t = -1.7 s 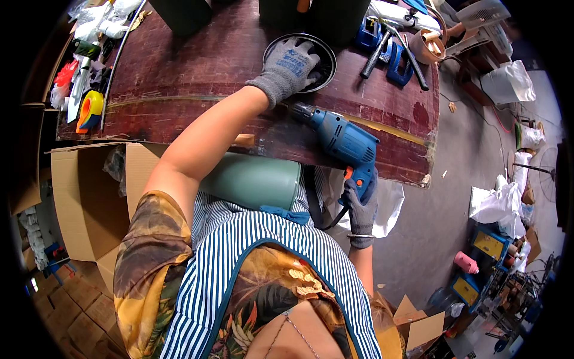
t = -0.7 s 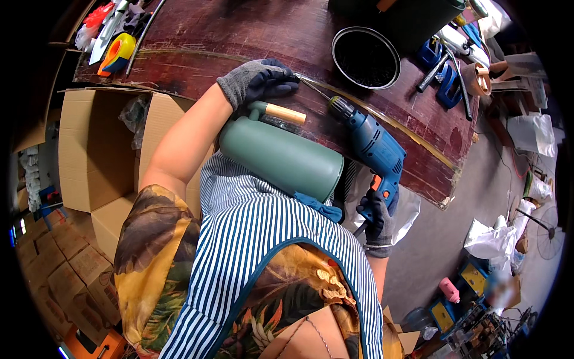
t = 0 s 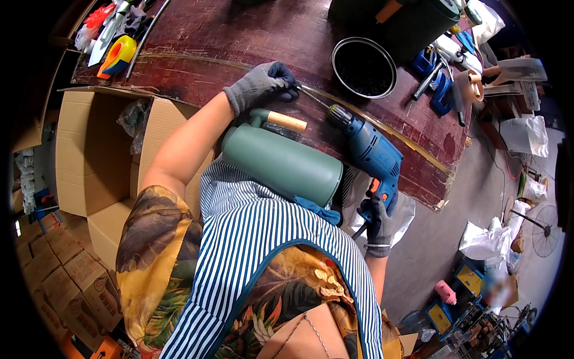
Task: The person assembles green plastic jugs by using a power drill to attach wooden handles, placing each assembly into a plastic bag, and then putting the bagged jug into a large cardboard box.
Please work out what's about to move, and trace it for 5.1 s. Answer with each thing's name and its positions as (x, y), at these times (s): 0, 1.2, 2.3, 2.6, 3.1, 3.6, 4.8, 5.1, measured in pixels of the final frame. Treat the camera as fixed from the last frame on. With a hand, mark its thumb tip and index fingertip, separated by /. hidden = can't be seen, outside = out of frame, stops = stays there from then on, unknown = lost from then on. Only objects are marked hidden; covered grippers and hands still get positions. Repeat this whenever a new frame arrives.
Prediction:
blue power drill: (373, 151) (380, 143) (380, 143) (377, 140) (373, 157) (382, 165) (373, 157) (374, 157)
green jug with wooden handle: (283, 164) (267, 158) (270, 167) (272, 161) (266, 157) (273, 159) (273, 165) (273, 164)
left hand: (290, 83)/(290, 80) (264, 122)/(269, 109) (273, 147)/(274, 111) (263, 128)/(266, 111) (260, 124)/(270, 109) (267, 121)/(274, 100) (266, 121)/(275, 107) (265, 119)/(275, 108)
right hand: (374, 199)/(387, 184) (278, 145)/(281, 120) (278, 142)/(282, 122) (364, 179)/(403, 166) (371, 200)/(378, 186) (404, 194)/(381, 189) (403, 179)/(378, 179) (400, 179)/(376, 181)

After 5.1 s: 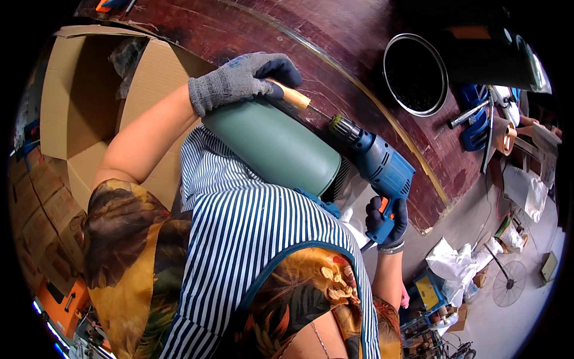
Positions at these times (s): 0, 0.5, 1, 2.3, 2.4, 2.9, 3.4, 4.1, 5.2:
blue power drill: (385, 167) (383, 170) (390, 181) (407, 154) stops
green jug with wooden handle: (274, 145) (272, 147) (271, 149) (244, 17) (265, 23) stops
clear plastic bag: hidden hidden hidden hidden hidden (396, 247) (404, 264) (312, 231) (173, 226)
left hand: (278, 94)/(294, 81) (279, 95)/(293, 82) (273, 104)/(288, 81) (306, 160)/(358, 165) (295, 165)/(340, 164) (344, 224)/(371, 222) (365, 283)/(390, 303) (124, 199)/(211, 128) (54, 117)/(64, 91)
right hand: (402, 198)/(377, 189) (400, 204)/(375, 191) (389, 216)/(377, 194) (369, 174)/(378, 169) (372, 181)/(379, 175) (396, 277)/(403, 267) (405, 299)/(422, 280) (441, 290)/(460, 288) (277, 300)/(281, 152)

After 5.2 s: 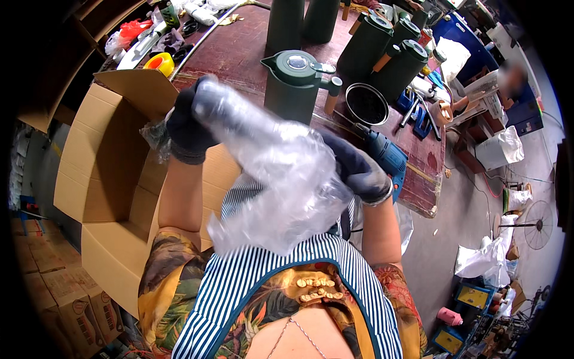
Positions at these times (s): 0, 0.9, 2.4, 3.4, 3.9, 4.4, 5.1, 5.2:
blue power drill: (386, 153) (386, 153) (386, 153) (386, 153) (386, 153) (386, 153) (381, 161) (379, 166)
green jug with wooden handle: (292, 90) (273, 106) (95, 201) (154, 130) (152, 124) stops
green jug with wooden handle: (285, 23) (285, 23) (285, 23) (285, 23) (285, 23) (284, 17) (307, 183) (304, 183)
clear plastic bag: (274, 175) (275, 94) (100, 182) (151, 128) stops
left hand: (177, 97)/(212, 78) (230, 103)/(239, 96) (93, 210)/(82, 197) (157, 117)/(160, 113) (147, 88)/(142, 70) (296, 2)/outside (267, 170)/(264, 136) (259, 172)/(260, 141)
right hand: (360, 166)/(330, 113) (307, 128)/(310, 119) (281, 118)/(282, 108) (296, 131)/(295, 116) (292, 133)/(292, 116) (365, 159)/(376, 144) (379, 194)/(405, 181) (378, 198)/(400, 185)

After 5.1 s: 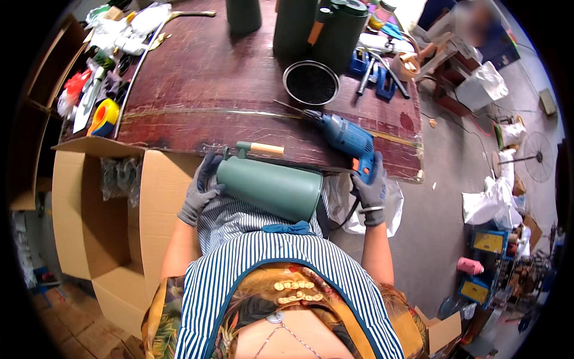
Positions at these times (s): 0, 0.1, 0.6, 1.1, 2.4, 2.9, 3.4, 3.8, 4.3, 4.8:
blue power drill: (348, 137) (347, 144) (347, 148) (345, 149) (345, 150) (345, 149) (345, 148) (355, 145) stops
left hand: (223, 188)/(213, 153) (217, 191)/(212, 159) (289, 86)/(293, 68) (303, 97)/(311, 80) (261, 117)/(267, 111) (260, 116)/(275, 109) (255, 116)/(253, 97) (254, 157)/(257, 142) (249, 159)/(251, 144) (249, 150)/(257, 133)
right hand: (353, 176)/(379, 154) (351, 180)/(375, 159) (350, 189)/(368, 169) (350, 190)/(368, 170) (356, 194)/(370, 174) (359, 192)/(370, 172) (368, 177)/(367, 171) (372, 174)/(380, 165) (362, 175)/(370, 164) (386, 168)/(365, 168)

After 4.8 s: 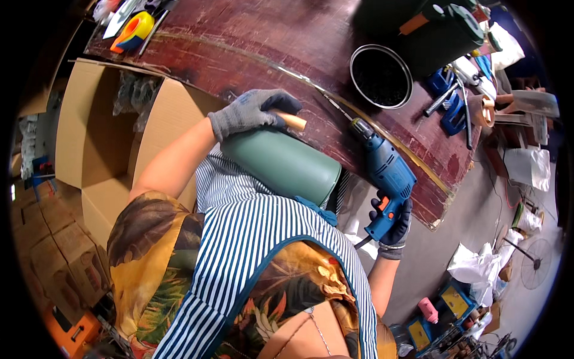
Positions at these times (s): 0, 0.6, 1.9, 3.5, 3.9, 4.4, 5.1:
blue power drill: (389, 169) (392, 188) (369, 150) (361, 183) stops
green jug with wooden handle: (282, 164) (282, 170) (280, 169) (269, 51) (244, 52) stops
clear plastic bag: hidden hidden hidden hidden (393, 232) (396, 220) (324, 192)
left hand: (278, 122)/(295, 105) (277, 127)/(290, 111) (274, 127)/(288, 113) (288, 103)/(330, 102) (338, 188)/(362, 183) (405, 196)/(405, 193) (253, 131)/(262, 112)
right hand: (410, 204)/(390, 190) (418, 219)/(399, 215) (402, 199)/(382, 193) (356, 196)/(360, 192) (404, 243)/(401, 237) (451, 267)/(470, 246) (401, 183)/(404, 159)

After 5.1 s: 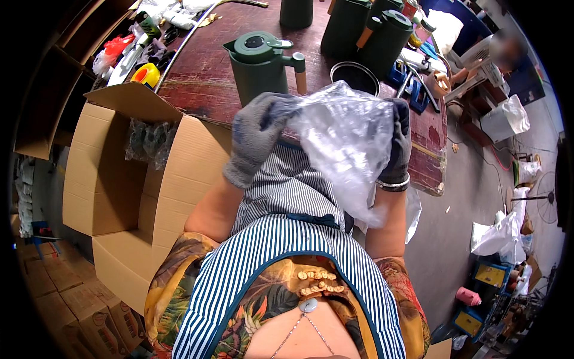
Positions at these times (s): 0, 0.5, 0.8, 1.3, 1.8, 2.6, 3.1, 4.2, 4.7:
green jug with wooden handle: (260, 70) (260, 70) (260, 70) (260, 70) (260, 70) (260, 70) (267, 106) (159, 180) hidden
clear plastic bag: (345, 144) (318, 138) (274, 158) (180, 101) (251, 126) (272, 85) (271, 101) (158, 182) hidden
left hand: (287, 111)/(290, 100) (263, 141)/(270, 122) (194, 128)/(236, 115) (162, 100)/(188, 84) (177, 92)/(195, 79) (212, 77)/(207, 64) (280, 47)/(272, 21) (176, 169)/(177, 163) (179, 121)/(174, 106)
right hand: (391, 118)/(387, 105) (371, 106)/(352, 98) (332, 135)/(283, 114) (342, 109)/(309, 86) (341, 91)/(309, 60) (308, 116)/(305, 111) (301, 129)/(305, 114) (283, 141)/(278, 142) (301, 151)/(300, 142)

